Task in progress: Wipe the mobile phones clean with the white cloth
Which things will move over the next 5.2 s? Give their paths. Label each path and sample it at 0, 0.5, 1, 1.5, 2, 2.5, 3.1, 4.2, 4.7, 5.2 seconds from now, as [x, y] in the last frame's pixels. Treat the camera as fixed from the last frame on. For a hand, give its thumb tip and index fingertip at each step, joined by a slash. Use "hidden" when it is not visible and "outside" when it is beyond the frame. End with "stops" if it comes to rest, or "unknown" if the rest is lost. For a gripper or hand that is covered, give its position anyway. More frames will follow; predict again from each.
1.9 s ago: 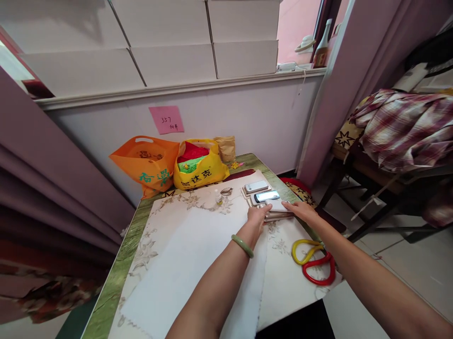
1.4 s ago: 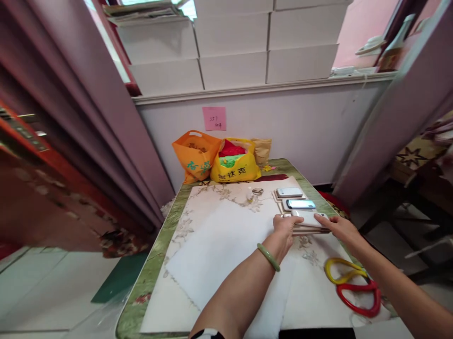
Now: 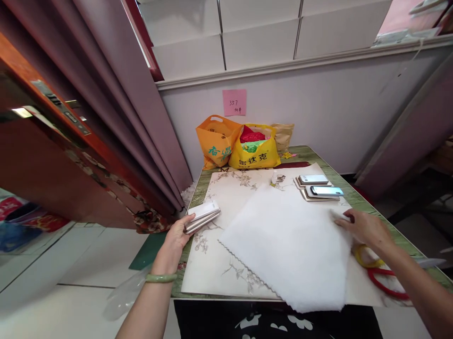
phone stack topped by a white phone: [202, 216] [211, 219] [213, 216] [215, 213] [215, 213] [215, 213] [214, 220] stops
phone stack topped by a blue phone: [324, 192] [324, 192] [321, 191] [317, 188] [322, 194] [322, 189] [218, 198] [217, 197] [217, 197] [219, 205]
left hand: [197, 217]/[195, 214] [207, 218]/[201, 218] unknown
right hand: [336, 218]/[344, 218] [331, 212]/[337, 213] [332, 193]/[338, 189] [327, 199]/[321, 185] [329, 205]/[328, 193] [324, 199]/[326, 186] [225, 209]/[225, 194] [290, 179]/[287, 162] [310, 184]/[311, 181] [308, 182]/[310, 178]

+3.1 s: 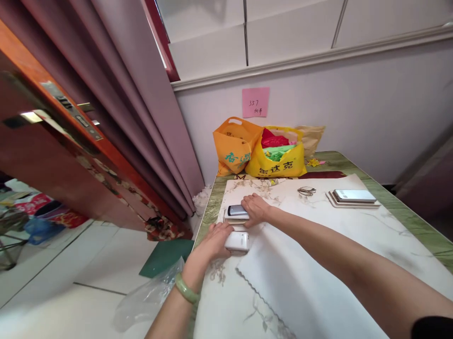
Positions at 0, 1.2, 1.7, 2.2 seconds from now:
phone stack topped by a blue phone: [238, 213] [239, 215] [239, 215] [239, 222]
rose-gold smartphone stack: [352, 202] [347, 199] [343, 202] [343, 194]
left hand: [229, 252]/[236, 236] [219, 241]/[202, 227] [214, 225]/[210, 213] [241, 214]/[240, 218]
right hand: [246, 225]/[245, 207] [326, 193]/[321, 172] [351, 201]/[352, 196] [351, 198]/[354, 194]

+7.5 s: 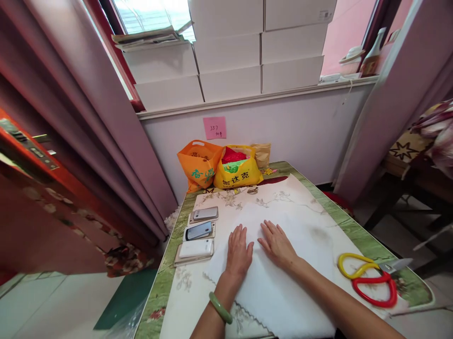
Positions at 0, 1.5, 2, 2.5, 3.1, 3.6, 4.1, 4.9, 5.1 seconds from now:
left hand: [249, 244]/[247, 230] [255, 245]/[251, 230] [256, 246]/[253, 232] [255, 229]/[250, 207] [248, 211]/[261, 236] [236, 189]/[259, 217] [236, 191]/[259, 216] [201, 237]/[199, 231] [200, 236]/[201, 225]
right hand: [259, 240]/[261, 226] [265, 250]/[265, 230] [267, 247]/[265, 233] [263, 222]/[259, 205] [268, 205]/[268, 231] [264, 180]/[264, 209] [263, 184]/[263, 212] [257, 228]/[262, 237] [257, 228]/[261, 237]

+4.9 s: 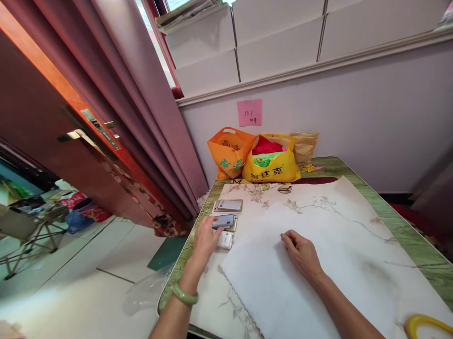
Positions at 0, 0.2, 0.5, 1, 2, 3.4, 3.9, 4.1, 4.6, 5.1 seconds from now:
silver keypad phone: [230, 204] [230, 204] [232, 205] [233, 204] [271, 226] [274, 232] [275, 231] [278, 229] [284, 228] [271, 225]
small spray bottle: [265, 186] [265, 186] [265, 186] [265, 186] hidden [265, 187] [291, 194] [320, 220] [310, 227] [313, 228]
left hand: [220, 228]/[219, 222] [220, 226]/[222, 216] [226, 210]/[229, 201] [227, 210]/[233, 203] [273, 225]/[269, 221] [266, 226]/[283, 229] [270, 229]/[277, 224] [271, 227]/[277, 225] [283, 239]/[279, 228] [259, 215]/[270, 212]
right hand: [283, 236]/[287, 247] [283, 236]/[287, 246] [282, 234]/[286, 245] [282, 233]/[286, 244] [301, 224]/[297, 228] [261, 188]/[266, 188] [287, 203]/[288, 195] [312, 219]/[312, 215] [312, 223]/[310, 218] [320, 223]/[311, 208]

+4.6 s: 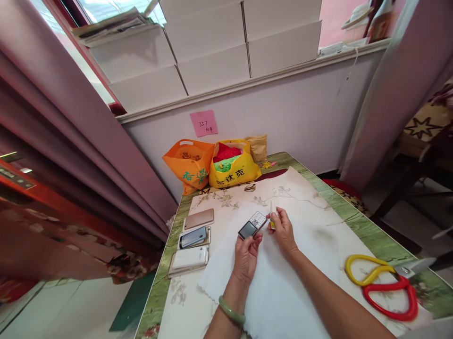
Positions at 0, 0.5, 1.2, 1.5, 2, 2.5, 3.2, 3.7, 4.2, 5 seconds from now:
silver keypad phone: [252, 226] [241, 227] [247, 226] [248, 226] [248, 226] [249, 227] [250, 228] [250, 228] [249, 228] [244, 227]
small spray bottle: [273, 218] [274, 218] [265, 227] [263, 228] [263, 229] [263, 227] [264, 228] [264, 228] [264, 228] [262, 231]
left hand: [253, 236]/[248, 228] [229, 221]/[239, 214] [238, 221]/[249, 217] [240, 221]/[251, 218] [240, 221]/[252, 219] [241, 221]/[251, 218] [242, 222]/[252, 218] [242, 221]/[252, 218] [241, 222]/[252, 219] [239, 225]/[246, 219]
right hand: [273, 214]/[272, 210] [278, 212]/[271, 200] [262, 229]/[259, 212] [261, 231]/[257, 214] [261, 232]/[257, 215] [262, 230]/[258, 213] [262, 229]/[258, 214] [262, 229]/[258, 214] [262, 229]/[259, 215] [260, 235]/[254, 219]

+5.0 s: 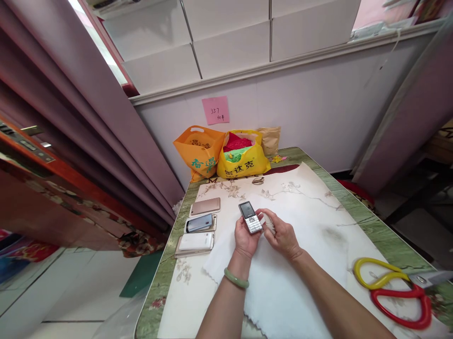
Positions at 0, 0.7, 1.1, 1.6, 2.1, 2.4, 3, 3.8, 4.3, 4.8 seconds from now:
right hand: [267, 227]/[262, 211] [270, 222]/[269, 206] [270, 224]/[268, 206] [269, 225]/[266, 209] [265, 231]/[258, 214] [266, 227]/[261, 211] [271, 221]/[270, 206] [270, 226]/[265, 211] [269, 225]/[267, 210] [270, 224]/[271, 207]

